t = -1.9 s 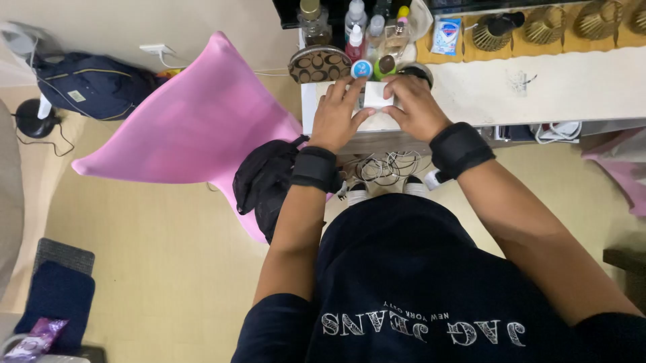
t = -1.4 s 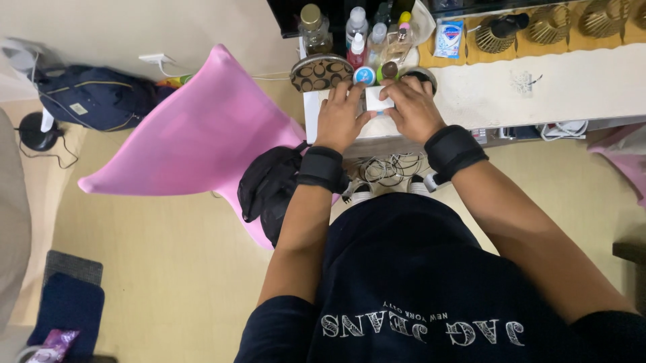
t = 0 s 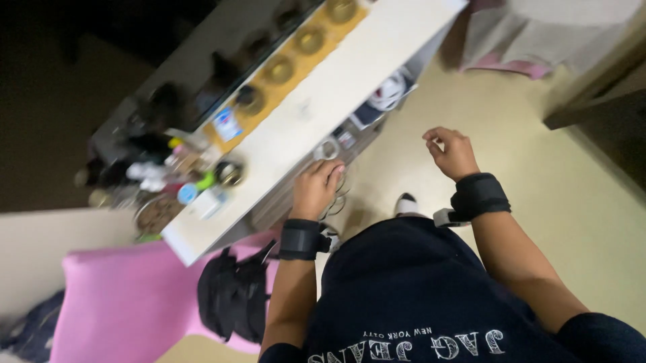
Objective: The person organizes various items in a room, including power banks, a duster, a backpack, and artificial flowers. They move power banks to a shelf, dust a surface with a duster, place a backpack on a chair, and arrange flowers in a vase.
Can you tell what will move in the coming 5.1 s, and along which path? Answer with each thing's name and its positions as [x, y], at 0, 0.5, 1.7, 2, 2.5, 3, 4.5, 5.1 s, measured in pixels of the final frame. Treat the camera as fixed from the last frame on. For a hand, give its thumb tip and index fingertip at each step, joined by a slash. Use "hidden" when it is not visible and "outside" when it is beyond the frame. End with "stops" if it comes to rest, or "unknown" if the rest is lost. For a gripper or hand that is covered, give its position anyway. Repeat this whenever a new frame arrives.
left hand: [341, 167]/[340, 163] [470, 112]/[467, 110] outside outside outside outside [581, 20]/[578, 18] [615, 34]/[611, 30]
right hand: [428, 144]/[427, 137] [547, 134]/[546, 128] outside outside outside outside outside outside

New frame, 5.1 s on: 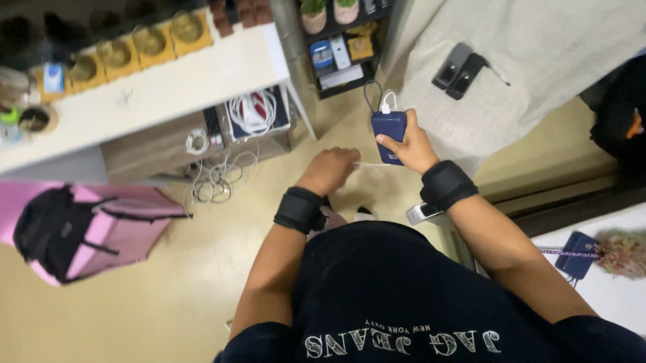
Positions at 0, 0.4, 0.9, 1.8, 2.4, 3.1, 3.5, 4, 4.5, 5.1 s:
blue power bank with white cable: [390, 137] [351, 157] [270, 179] [236, 126] [241, 158] [230, 159] [247, 138] [256, 147] [216, 162] [162, 169]
left hand: [354, 167]/[355, 162] [291, 158]/[304, 152] [201, 145]/[209, 139] [234, 179]/[236, 179] [174, 155]/[181, 151] [213, 159]/[215, 147] [225, 177]/[234, 173] [226, 177]/[229, 175] [189, 167]/[186, 157] [132, 175]/[139, 169]
right hand: [379, 138]/[401, 122] [342, 161]/[345, 120] [264, 186]/[262, 163] [215, 126]/[231, 105] [237, 161]/[246, 139] [209, 165]/[217, 139] [228, 134]/[243, 118] [247, 145]/[258, 128] [211, 158]/[230, 145] [164, 163]/[183, 157]

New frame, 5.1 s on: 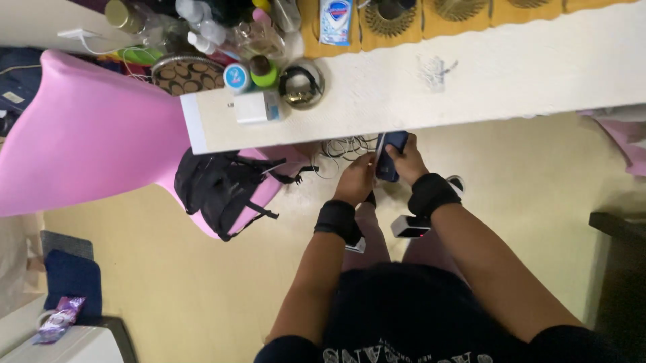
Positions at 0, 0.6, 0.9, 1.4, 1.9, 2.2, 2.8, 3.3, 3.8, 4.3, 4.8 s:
blue power bank with white cable: [391, 155] hidden hidden hidden hidden hidden [387, 115] stops
left hand: [373, 167]/[375, 157] [359, 145]/[355, 132] [355, 143]/[350, 132] [357, 140]/[350, 128] [358, 144]/[350, 133] [378, 165]/[376, 145] [580, 182]/[583, 173] outside outside outside outside
right hand: [388, 145]/[403, 135] [365, 113]/[373, 99] [362, 115]/[369, 102] [378, 126]/[382, 115] [432, 142]/[429, 136] [524, 179]/[523, 171] outside outside outside outside outside

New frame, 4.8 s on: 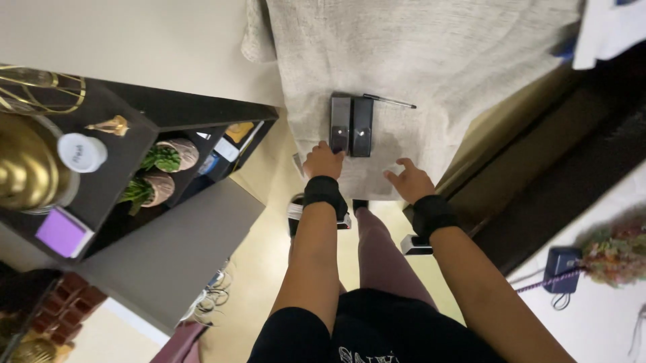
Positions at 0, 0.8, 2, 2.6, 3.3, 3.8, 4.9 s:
long gray box: [340, 124] [337, 116] [281, 255] [229, 329] outside outside hidden
long black box: [361, 127] [362, 121] [358, 221] [279, 291] [232, 348] outside outside
left hand: [344, 154]/[323, 149] [346, 150]/[315, 124] [275, 285]/[259, 265] [230, 358]/[225, 346] outside outside [152, 343]/[148, 338]
right hand: [386, 175]/[400, 162] [350, 148]/[379, 123] [366, 243]/[388, 221] [297, 302]/[310, 273] [251, 351]/[267, 322] outside/[214, 362] outside

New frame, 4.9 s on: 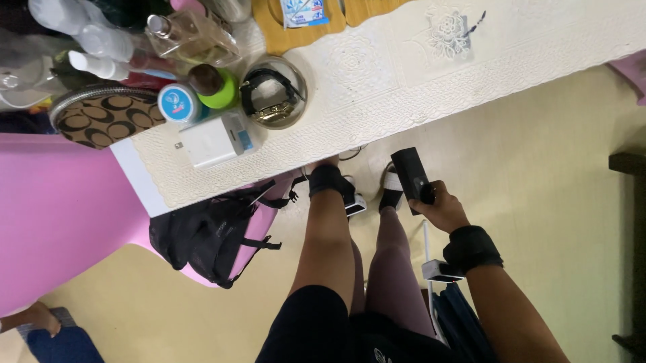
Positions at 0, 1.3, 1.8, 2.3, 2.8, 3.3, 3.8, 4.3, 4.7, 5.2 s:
long black box: [413, 178] [373, 172] [335, 172] hidden hidden hidden [312, 139] stops
left hand: [336, 134]/[323, 128] [365, 183]/[360, 180] [333, 173]/[321, 159] [314, 168]/[309, 157] [318, 171]/[315, 160] [317, 177]/[315, 166] [428, 228]/[434, 212] outside outside outside
right hand: [410, 203]/[431, 187] [372, 198]/[392, 177] [329, 183]/[345, 149] [328, 189]/[334, 173] [363, 193]/[366, 171] [427, 217]/[433, 198] [562, 257]/[561, 241] outside outside outside

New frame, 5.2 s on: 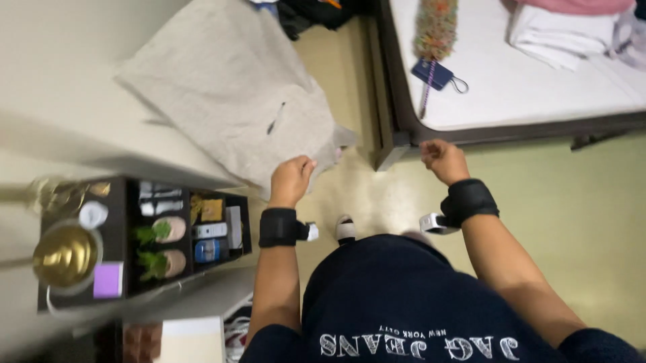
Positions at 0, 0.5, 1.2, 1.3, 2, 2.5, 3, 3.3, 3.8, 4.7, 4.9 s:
blue power bank with loop strap: [432, 74] [432, 74] [430, 72] [430, 73] [444, 107] [467, 81] [464, 73] [479, 62] [470, 67] [469, 70] [491, 67]
multicolored duster: [436, 28] [436, 28] [428, 41] [431, 42] [415, 93] [423, 93] [406, 81] [426, 76] [416, 79] [422, 76] [440, 75]
left hand: [316, 162]/[312, 165] [395, 104]/[392, 106] [431, 105]/[429, 100] [427, 100]/[429, 98] [379, 121]/[373, 126] [379, 114]/[373, 121] [383, 97]/[377, 103] [388, 88]/[382, 94] [387, 87]/[380, 95] [396, 79]/[390, 84] [401, 80]/[393, 84]
right hand: [426, 156]/[422, 148] [456, 83]/[463, 89] [441, 84]/[447, 62] [437, 84]/[447, 62] [451, 106]/[453, 102] [479, 76]/[480, 77] [487, 71]/[487, 67] [489, 58]/[483, 51] [497, 56]/[485, 55] [502, 62]/[492, 53] [501, 67]/[497, 52]

